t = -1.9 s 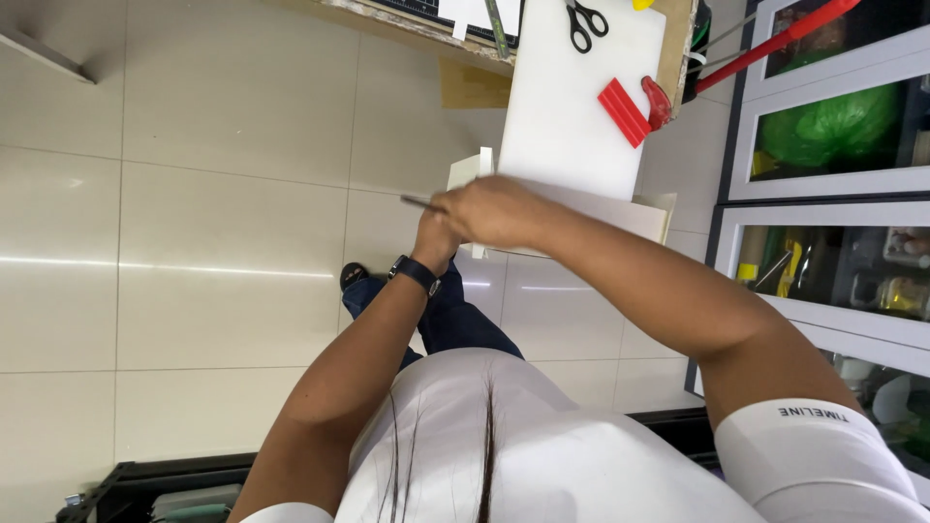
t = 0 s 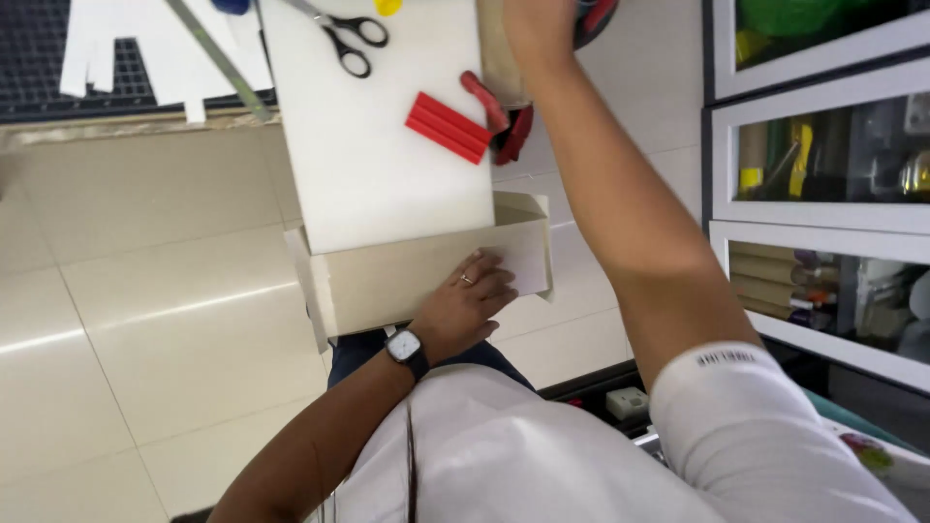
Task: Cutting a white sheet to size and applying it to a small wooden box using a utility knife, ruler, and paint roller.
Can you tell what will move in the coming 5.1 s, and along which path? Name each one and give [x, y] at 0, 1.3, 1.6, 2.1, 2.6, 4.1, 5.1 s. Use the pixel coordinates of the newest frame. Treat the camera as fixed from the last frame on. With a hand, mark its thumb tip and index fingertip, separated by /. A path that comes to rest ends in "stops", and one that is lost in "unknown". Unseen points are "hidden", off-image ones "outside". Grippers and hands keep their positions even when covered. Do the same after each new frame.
thin brown paintbrush: hidden [609, 261] [618, 297] [623, 267] [620, 309] [606, 310] [631, 297]
left hand: [497, 326]/[513, 296] [510, 297]/[531, 247] stops
right hand: outside/[540, 3] [589, 242]/[580, 256] [594, 278]/[586, 292] [607, 253]/[590, 264] [600, 284]/[587, 298] [583, 293]/[581, 304] [613, 275]/[595, 285]

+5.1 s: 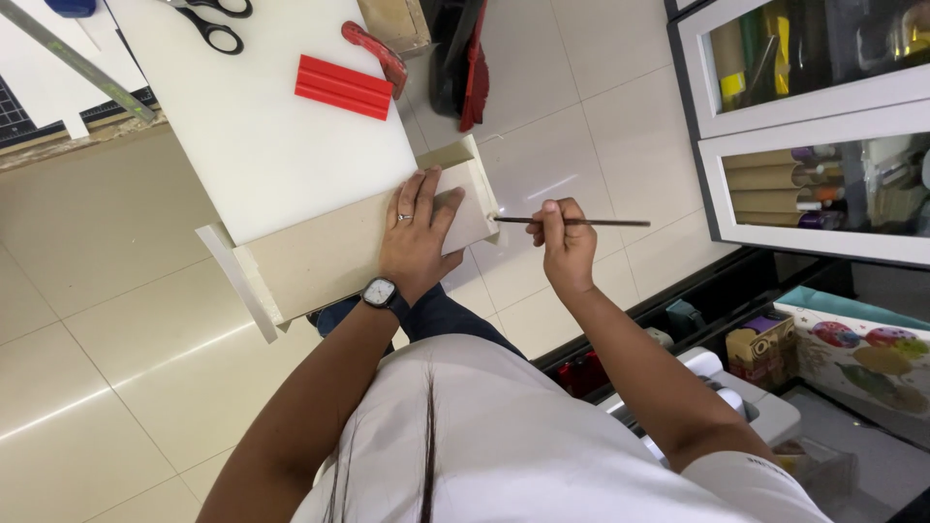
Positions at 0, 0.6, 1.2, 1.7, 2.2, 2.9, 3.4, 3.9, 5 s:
small wooden box with white covering: [352, 245] [353, 245] [361, 241] [358, 250] [350, 246] [351, 241] [350, 249] [349, 246] [328, 272]
red plastic squeegee: [343, 87] [343, 87] [343, 87] [335, 91] [519, 188] [491, 170] [485, 155] [496, 184] [421, 173]
thin brown paintbrush: [571, 221] [556, 176] hidden hidden hidden hidden hidden hidden hidden
left hand: [456, 246]/[459, 190] [457, 247]/[460, 190] [431, 262]/[430, 202] [415, 274]/[411, 204] [421, 263]/[418, 197] [440, 256]/[440, 190] [438, 255]/[439, 190] [439, 256]/[439, 191] [445, 245]/[455, 216]
right hand: [548, 202]/[534, 216] [536, 161]/[524, 176] outside [334, 110]/[330, 56] [515, 184]/[519, 174] [489, 176]/[491, 168] [485, 158]/[488, 149] [495, 188]/[497, 180] [438, 175]/[416, 165]

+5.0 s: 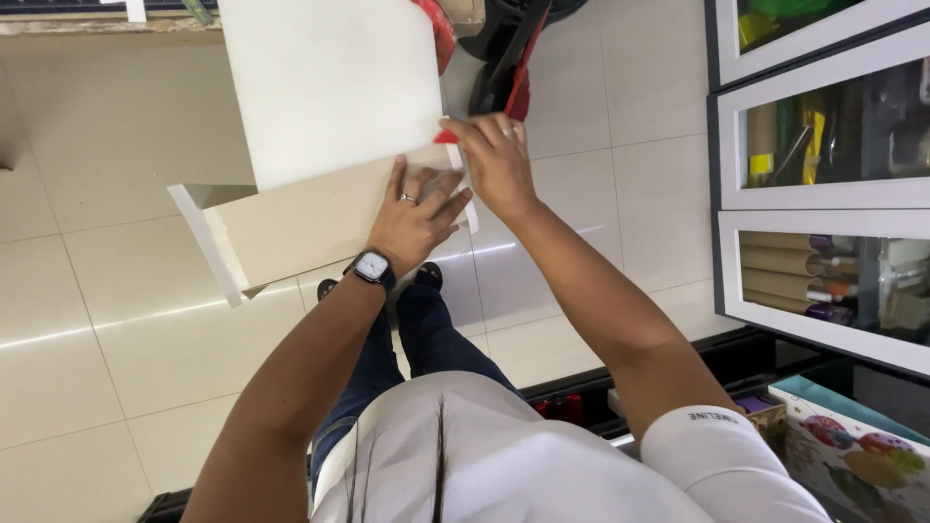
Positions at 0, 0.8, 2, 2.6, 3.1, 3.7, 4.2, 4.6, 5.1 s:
small wooden box with white covering: [334, 218] [331, 222] [333, 221] [359, 191] [348, 198] [350, 194] [342, 195] [330, 193] [301, 191]
red plastic squeegee: [448, 137] [459, 198] [442, 127] [403, 124] hidden hidden hidden hidden hidden
left hand: [454, 222]/[471, 192] [450, 227]/[434, 169] [450, 239]/[432, 174] [309, 249]/[244, 211] [310, 245]/[262, 204] [320, 253]/[272, 199] [308, 274]/[278, 203] [296, 278]/[266, 203] [254, 255]/[246, 203]
right hand: [464, 145]/[445, 128] [478, 196]/[457, 179] [457, 132]/[441, 108] [407, 129]/[403, 91] [220, 168]/[226, 175] [278, 217]/[282, 213] [258, 197]/[270, 201] [248, 191]/[259, 197] [236, 165]/[244, 165]

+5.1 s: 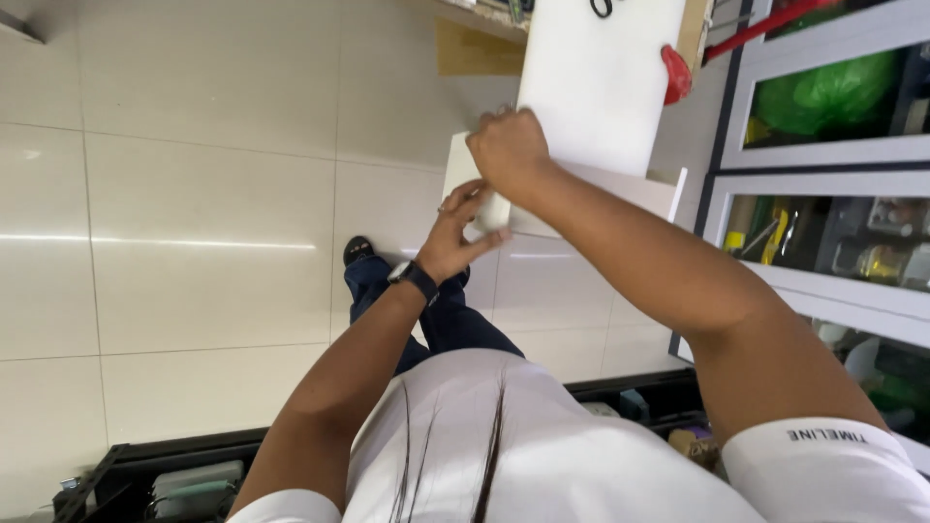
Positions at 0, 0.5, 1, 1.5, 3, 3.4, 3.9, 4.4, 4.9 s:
small wooden box with white covering: [574, 199] [566, 219] [558, 209] [557, 204] [553, 211] [561, 208] [574, 205] stops
red plastic squeegee: hidden [479, 180] [481, 179] [486, 185] [493, 169] [531, 142] [513, 181] [507, 205] [501, 209]
left hand: [507, 239]/[498, 190] [507, 219]/[506, 198] [484, 216]/[491, 199] [479, 214]/[490, 202] [511, 201]/[502, 194] [511, 190]/[497, 187] [514, 197]/[498, 170] [499, 228]/[496, 191] [470, 205]/[495, 195]
right hand: [487, 154]/[489, 154] [495, 167]/[493, 174] [493, 172]/[475, 185] [498, 177]/[484, 189] [511, 153]/[502, 157] [532, 150]/[530, 127] [523, 188]/[525, 176] [520, 206]/[515, 194] [516, 222]/[510, 215]

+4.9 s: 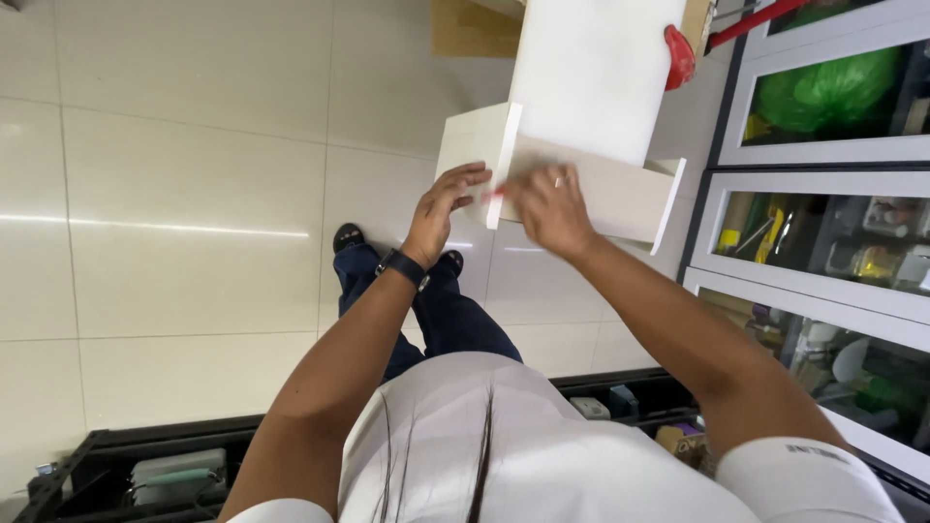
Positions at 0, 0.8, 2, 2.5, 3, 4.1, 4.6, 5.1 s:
small wooden box with white covering: [570, 187] [545, 194] [548, 189] [539, 195] [536, 189] stops
red plastic squeegee: [496, 193] [474, 123] [501, 218] [489, 138] [489, 137] [488, 143] [474, 115] [486, 131]
left hand: [463, 187]/[490, 178] [478, 193]/[484, 181] [509, 258]/[482, 181] [504, 211]/[489, 171] [502, 204]/[492, 182] [502, 201]/[464, 167] stops
right hand: [511, 207]/[505, 199] [504, 114]/[483, 122] [514, 206]/[514, 204] [508, 142]/[492, 129] [505, 129]/[489, 137] [501, 152]/[488, 148] [488, 121]/[460, 123] [504, 128]/[479, 132]

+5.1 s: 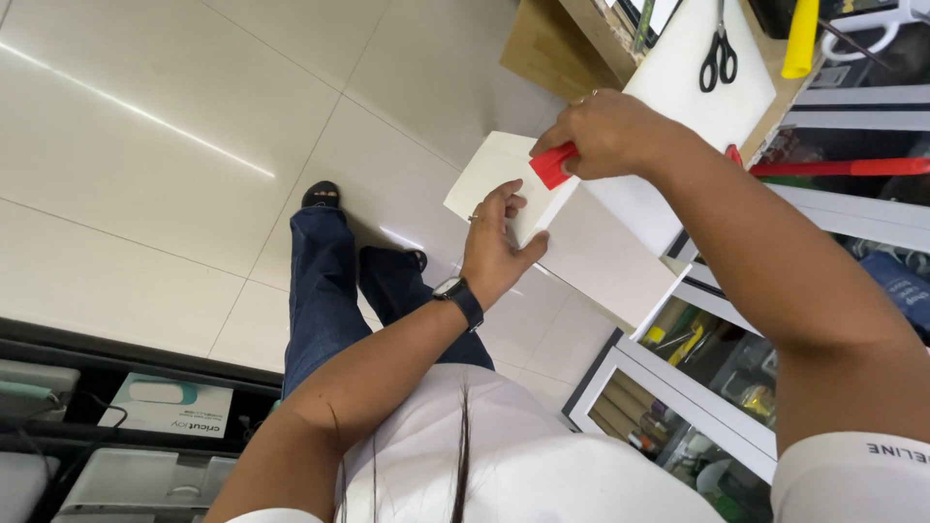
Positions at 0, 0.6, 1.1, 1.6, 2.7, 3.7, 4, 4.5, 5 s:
small wooden box with white covering: [586, 240] [584, 234] [579, 244] [574, 247] [589, 245] [606, 244] [603, 254] [608, 261] [609, 259]
red plastic squeegee: [554, 164] [549, 176] [549, 189] [528, 222] [558, 220] [663, 163] stops
paint roller with yellow handle: [802, 35] [802, 35] [802, 35] [802, 35] [802, 35] [802, 35] outside outside hidden
left hand: [546, 239]/[521, 186] [546, 239]/[521, 186] [543, 239]/[519, 191] [547, 246]/[517, 195] [539, 238]/[531, 211] [535, 275]/[530, 207] [530, 276]/[530, 193] [543, 272]/[531, 190] [545, 268]/[536, 186]
right hand: [572, 169]/[543, 161] [567, 191]/[543, 177] [566, 197]/[555, 184] [546, 231]/[543, 206] [566, 224]/[573, 208] [774, 63]/[818, 50] [771, 51]/outside outside unknown

